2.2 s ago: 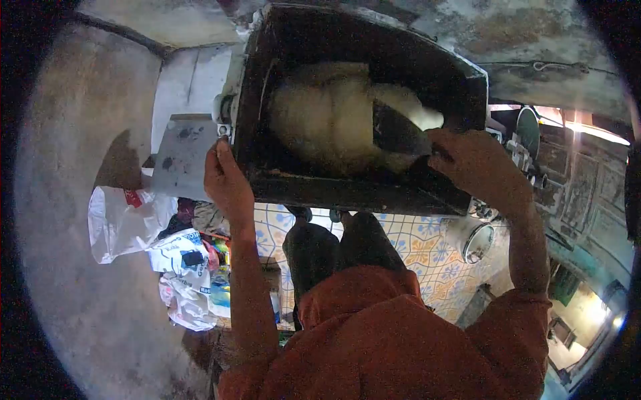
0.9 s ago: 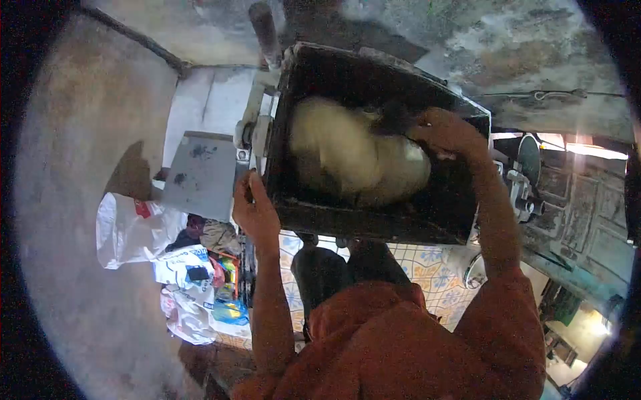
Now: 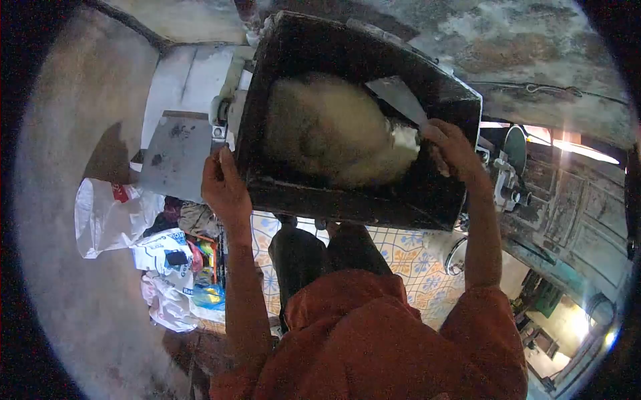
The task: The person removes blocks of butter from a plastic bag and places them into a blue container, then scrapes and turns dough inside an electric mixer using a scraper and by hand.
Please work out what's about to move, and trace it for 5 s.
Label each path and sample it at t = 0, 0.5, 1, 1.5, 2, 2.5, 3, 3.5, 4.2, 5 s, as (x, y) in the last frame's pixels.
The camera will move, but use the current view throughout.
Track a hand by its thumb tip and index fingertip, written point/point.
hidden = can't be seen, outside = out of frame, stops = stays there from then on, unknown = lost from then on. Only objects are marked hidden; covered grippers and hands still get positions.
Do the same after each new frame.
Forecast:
metal dough scraper: (403, 102) (440, 164) (372, 184) (367, 203) (385, 163) (401, 125) (400, 104) (440, 162) (467, 150) (501, 181)
large mass of pale dough: (335, 130) (330, 136) (332, 114) (300, 122) (300, 122) (325, 127) (335, 136) (340, 134) stops
left hand: (225, 147)/(224, 146) (225, 148)/(223, 146) (224, 146)/(225, 146) (225, 148)/(227, 146) (225, 147)/(227, 144) (226, 146)/(226, 145) (227, 148)/(227, 148) (226, 147)/(227, 147) (243, 147)/(231, 146) (241, 146)/(231, 146)
right hand: (419, 127)/(418, 135) (453, 195)/(463, 191) (403, 201)/(404, 182) (400, 207)/(410, 199) (283, 173)/(290, 172) (433, 141)/(440, 140) (424, 131)/(420, 139) (458, 189)/(462, 184) (462, 190)/(472, 176) (494, 213)/(505, 198)

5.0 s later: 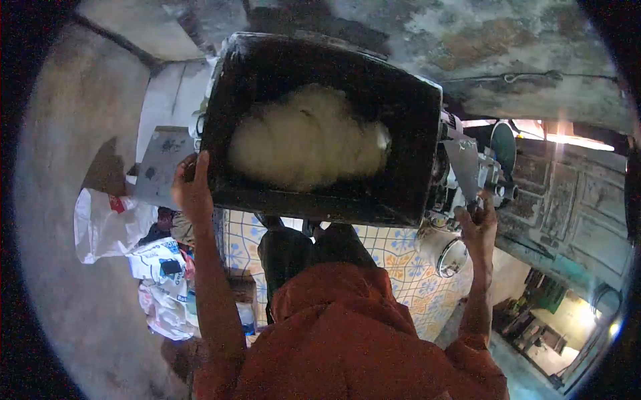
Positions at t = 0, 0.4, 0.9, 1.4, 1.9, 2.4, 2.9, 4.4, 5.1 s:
metal dough scraper: (465, 170) (438, 168) (280, 254) (189, 238) hidden hidden hidden hidden hidden
large mass of pale dough: (309, 138) (309, 138) (309, 138) (309, 138) (309, 138) (309, 138) (309, 138) (296, 132) (297, 125)
left hand: (205, 153)/(199, 154) (204, 154)/(197, 154) (203, 214)/(197, 207) (265, 314)/(268, 314) (283, 308)/(288, 307) (260, 314)/(264, 311) (262, 299)/(262, 295) (206, 148)/(200, 152) (206, 147)/(200, 155)
right hand: (460, 205)/(472, 188) (444, 212)/(450, 198) (294, 276)/(295, 261) (198, 242)/(195, 235) (190, 221)/(181, 213) (243, 216)/(241, 212) (269, 249)/(268, 242) (369, 162)/(374, 141) (383, 164)/(388, 156)

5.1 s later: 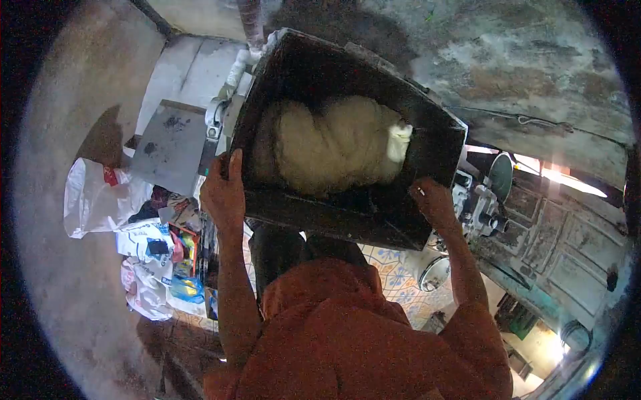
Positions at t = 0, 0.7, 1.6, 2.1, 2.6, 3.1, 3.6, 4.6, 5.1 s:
large mass of pale dough: (335, 144) (315, 152) (320, 152) (320, 143) (321, 151) (317, 148) (311, 151) (314, 144) (320, 153)
right hand: (403, 191)/(407, 184) (360, 157)/(354, 141) (372, 161)/(366, 147) (376, 198)/(380, 189) (384, 194)/(379, 179) (378, 172)/(381, 165) (368, 205)/(355, 190) (365, 206)/(348, 193) (364, 154)/(346, 146)

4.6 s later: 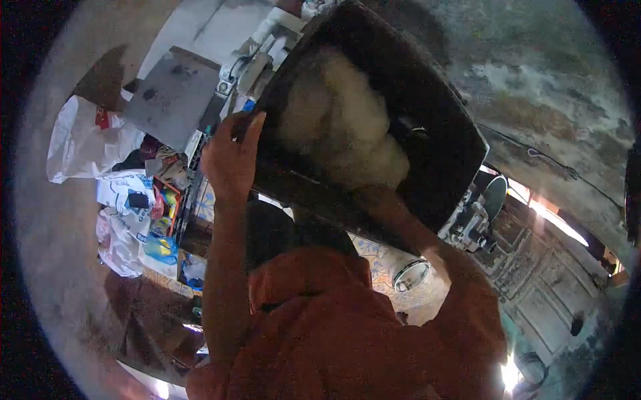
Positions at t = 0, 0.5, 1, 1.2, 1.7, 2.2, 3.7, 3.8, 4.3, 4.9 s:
large mass of pale dough: (343, 125) (344, 135) (356, 130) (358, 139) (354, 125) (350, 132) (358, 130) (358, 128) (353, 128) (339, 137)
small scrap of dough: hidden hidden hidden hidden (385, 200) (400, 191) (403, 170) (386, 163) (387, 198) (393, 152)
right hand: (374, 200)/(360, 183) (385, 147)/(368, 134) (422, 181)/(421, 170) (410, 185)/(409, 179) (388, 195)/(385, 170) (397, 187)/(404, 162) (405, 159)/(423, 138) (392, 159)/(400, 137) (388, 190)/(387, 173) (392, 162)/(392, 134)

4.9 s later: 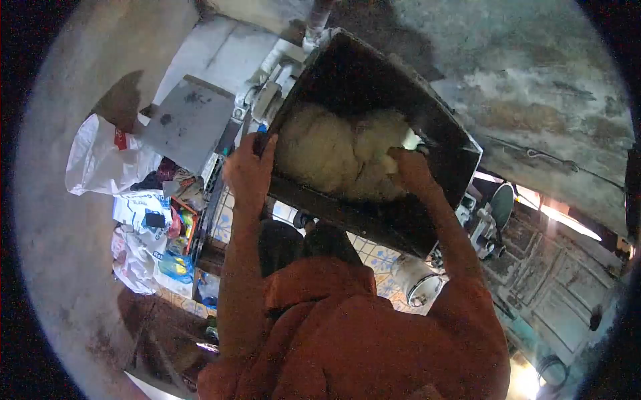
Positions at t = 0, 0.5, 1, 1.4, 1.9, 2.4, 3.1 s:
large mass of pale dough: (343, 152) (367, 154) (367, 154) (367, 154) (367, 154) (359, 155) (360, 145)
small scrap of dough: (392, 163) (458, 189) (435, 193) (431, 181) (427, 176) (412, 173) (395, 169)
right hand: (391, 172)/(390, 147) (477, 186)/(474, 173) (430, 189)/(438, 176) (426, 175)/(432, 165) (423, 170)/(439, 151) (406, 173)/(406, 152) (395, 168)/(397, 154)

